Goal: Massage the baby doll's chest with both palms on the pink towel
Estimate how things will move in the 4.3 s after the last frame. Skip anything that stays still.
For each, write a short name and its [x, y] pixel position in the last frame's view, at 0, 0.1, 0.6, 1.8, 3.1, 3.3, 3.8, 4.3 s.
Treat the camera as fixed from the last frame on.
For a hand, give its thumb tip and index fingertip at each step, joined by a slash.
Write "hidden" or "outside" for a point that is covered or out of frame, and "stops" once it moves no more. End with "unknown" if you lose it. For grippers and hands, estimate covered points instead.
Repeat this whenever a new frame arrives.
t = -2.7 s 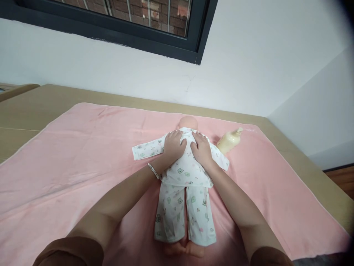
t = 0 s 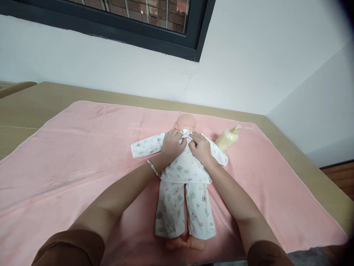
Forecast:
left hand: [183, 138]/[184, 139] [183, 137]/[182, 139] [184, 138]/[186, 135] [182, 137]/[182, 132] [182, 138]/[184, 133] [183, 137]/[187, 132] [183, 138]/[184, 136] [183, 137]/[185, 137]

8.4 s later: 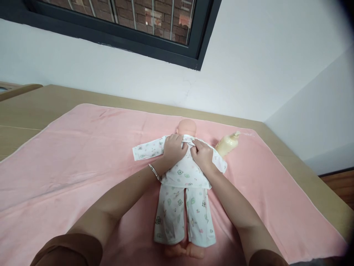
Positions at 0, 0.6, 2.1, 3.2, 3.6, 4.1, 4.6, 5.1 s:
left hand: [183, 143]/[183, 144] [183, 143]/[185, 143] [182, 142]/[182, 132] [196, 143]/[197, 133] [225, 128]/[237, 134] [212, 140]/[220, 141] [193, 143]/[210, 141] [180, 126]/[201, 129]
right hand: [195, 146]/[191, 141] [195, 146]/[191, 139] [188, 148]/[188, 134] [217, 139]/[215, 123] [238, 138]/[230, 133] [222, 136]/[218, 126] [179, 207]/[182, 164] [176, 200]/[182, 157]

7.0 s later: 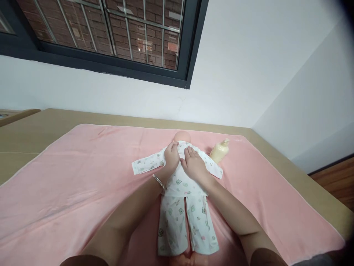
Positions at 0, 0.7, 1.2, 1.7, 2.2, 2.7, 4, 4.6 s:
left hand: [175, 145]/[180, 145] [176, 145]/[180, 144] [178, 149]/[180, 144] [180, 150]/[181, 145] stops
right hand: [181, 159]/[183, 149] [182, 156]/[178, 149] [185, 150]/[186, 150] [184, 151]/[187, 147] [186, 151]/[187, 146] stops

